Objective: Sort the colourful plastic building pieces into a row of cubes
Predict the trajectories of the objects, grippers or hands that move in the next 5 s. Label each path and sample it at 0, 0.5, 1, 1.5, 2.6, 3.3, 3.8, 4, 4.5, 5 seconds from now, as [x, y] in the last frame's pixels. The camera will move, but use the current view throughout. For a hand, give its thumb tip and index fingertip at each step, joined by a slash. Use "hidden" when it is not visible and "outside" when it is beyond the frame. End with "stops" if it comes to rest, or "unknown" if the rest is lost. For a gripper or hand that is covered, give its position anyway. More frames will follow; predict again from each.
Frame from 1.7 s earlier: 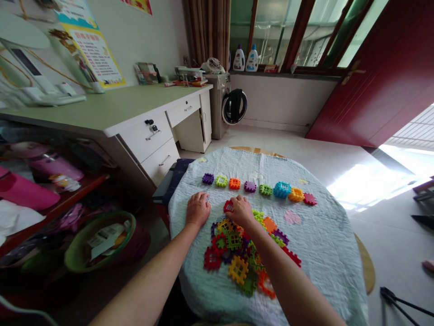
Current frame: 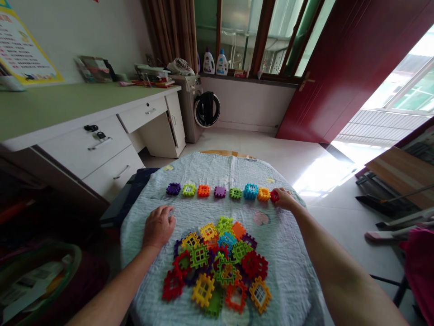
red lattice building piece: [255, 265] [255, 265] [255, 265] [255, 265] [250, 249] [252, 248] [252, 247] [255, 246] [272, 235] [271, 234]
orange square frame piece: [236, 296] [236, 296] [236, 296] [236, 296] [236, 296] [235, 267] stops
solid green square piece: [214, 302] [214, 302] [214, 302] [214, 302] [213, 300] [212, 270] stops
lime green lattice piece: [199, 257] [199, 257] [199, 257] [199, 257] [198, 250] [201, 244] stops
left hand: [171, 215]/[173, 209] [171, 216]/[173, 209] [171, 216]/[173, 209] [173, 217]/[174, 210] [205, 306]/[201, 251] [207, 277]/[206, 243] [179, 230]/[176, 220] stops
right hand: [276, 204]/[272, 193] [277, 205]/[272, 195] [278, 204]/[276, 189] [258, 247]/[260, 223] [242, 291]/[248, 248] [248, 254]/[250, 238] [249, 252]/[248, 239] [254, 246]/[249, 242] [270, 228]/[275, 219] [256, 250]/[259, 246]

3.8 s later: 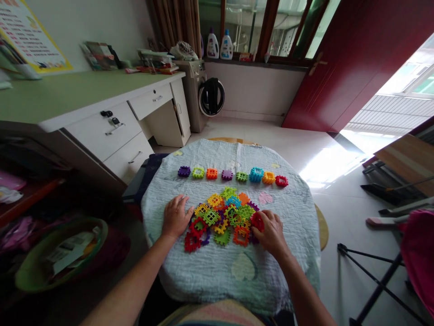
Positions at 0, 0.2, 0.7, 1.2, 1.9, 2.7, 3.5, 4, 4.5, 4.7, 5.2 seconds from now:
red lattice building piece: [257, 221] [260, 220] [276, 212] [275, 210] [275, 210] [275, 210] [276, 212] [276, 211] [282, 180] stops
red square building piece: hidden hidden [260, 221] [261, 222] [265, 217] [267, 217] [276, 209] [276, 209] [282, 178] stops
right hand: [255, 225]/[254, 215] [259, 220]/[254, 217] [274, 206]/[279, 199] [260, 224]/[264, 221] [269, 221]/[269, 221] [265, 221]/[265, 211] [272, 210]/[278, 204] [273, 211]/[280, 210] [282, 186]/[284, 177] [282, 184]/[281, 175] [282, 188]/[279, 175]

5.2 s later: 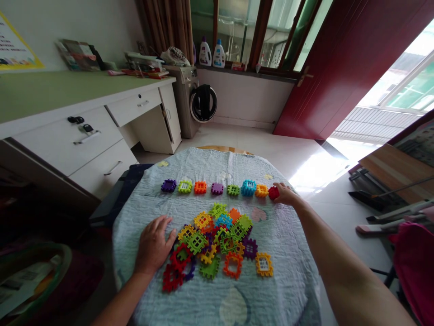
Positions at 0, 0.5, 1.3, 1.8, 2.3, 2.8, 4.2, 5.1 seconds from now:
red piece with round opening: hidden hidden hidden hidden hidden [222, 233] hidden [241, 229]
right hand: [276, 201]/[272, 186] [276, 200]/[272, 187] [271, 229]/[270, 220] [260, 231]/[258, 223] [226, 249]/[219, 230] [255, 230]/[254, 218] [220, 251]/[209, 233] [247, 239]/[240, 223]

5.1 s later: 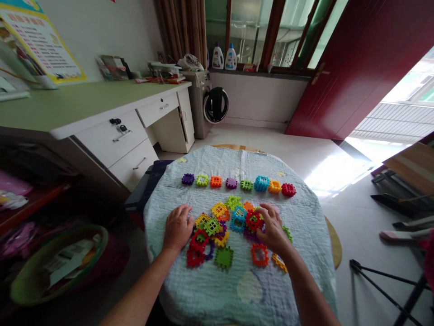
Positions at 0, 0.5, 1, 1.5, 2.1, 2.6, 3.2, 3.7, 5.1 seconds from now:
red piece with round opening: [255, 220] [254, 218] [254, 218] [261, 211] [290, 188] stops
right hand: [261, 229]/[254, 215] [253, 225]/[252, 208] [254, 225]/[250, 210] [260, 218]/[257, 206] [293, 192]/[289, 182] [293, 195]/[287, 182] [297, 200]/[302, 187] [287, 219]/[290, 215] [288, 219]/[291, 215]

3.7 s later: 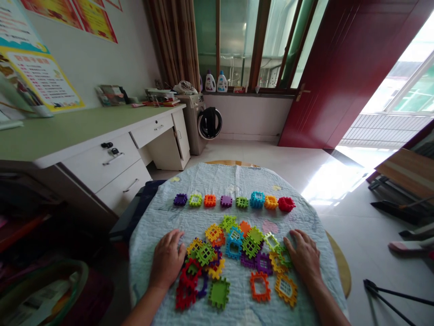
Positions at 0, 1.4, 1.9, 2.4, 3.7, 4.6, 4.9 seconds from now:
lime green lattice piece: [205, 254] [205, 254] [205, 254] [205, 254] [205, 254] [196, 246] [198, 252]
left hand: [182, 243]/[184, 234] [183, 243]/[187, 240] [182, 245]/[186, 242] [183, 245]/[186, 242] [184, 244]/[186, 243] [200, 251]/[201, 237] [206, 260]/[205, 242]

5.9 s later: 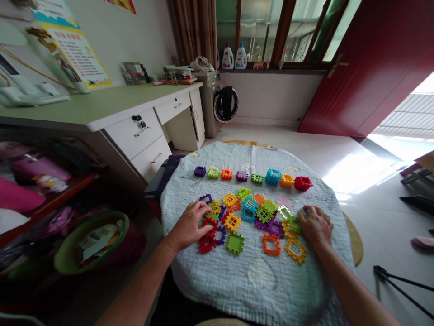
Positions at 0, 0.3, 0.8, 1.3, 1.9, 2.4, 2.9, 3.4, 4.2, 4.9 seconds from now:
red arch frame piece: [210, 227] [211, 228] [197, 220] [195, 219] [195, 219] [195, 221] [197, 219] [192, 219] [255, 239] [254, 240]
red window building piece: [207, 243] [207, 243] [207, 243] [209, 241] [192, 217] [194, 218] [197, 216] [192, 217] [256, 237] [254, 237]
left hand: [210, 226]/[213, 213] [204, 237]/[218, 221] [198, 227]/[200, 214] [211, 258]/[211, 243] [191, 218]/[197, 213] [196, 225]/[196, 209] [197, 226]/[197, 214] [191, 224]/[193, 214] [255, 250]/[257, 233] [203, 194]/[202, 189]
right hand: [301, 212]/[304, 208] [301, 211]/[304, 208] [301, 211]/[304, 208] [301, 211]/[304, 209] [301, 211]/[304, 209] [301, 211]/[304, 208] [301, 211]/[304, 208] [301, 212]/[304, 208] [302, 212]/[304, 209] [253, 248]/[254, 236]

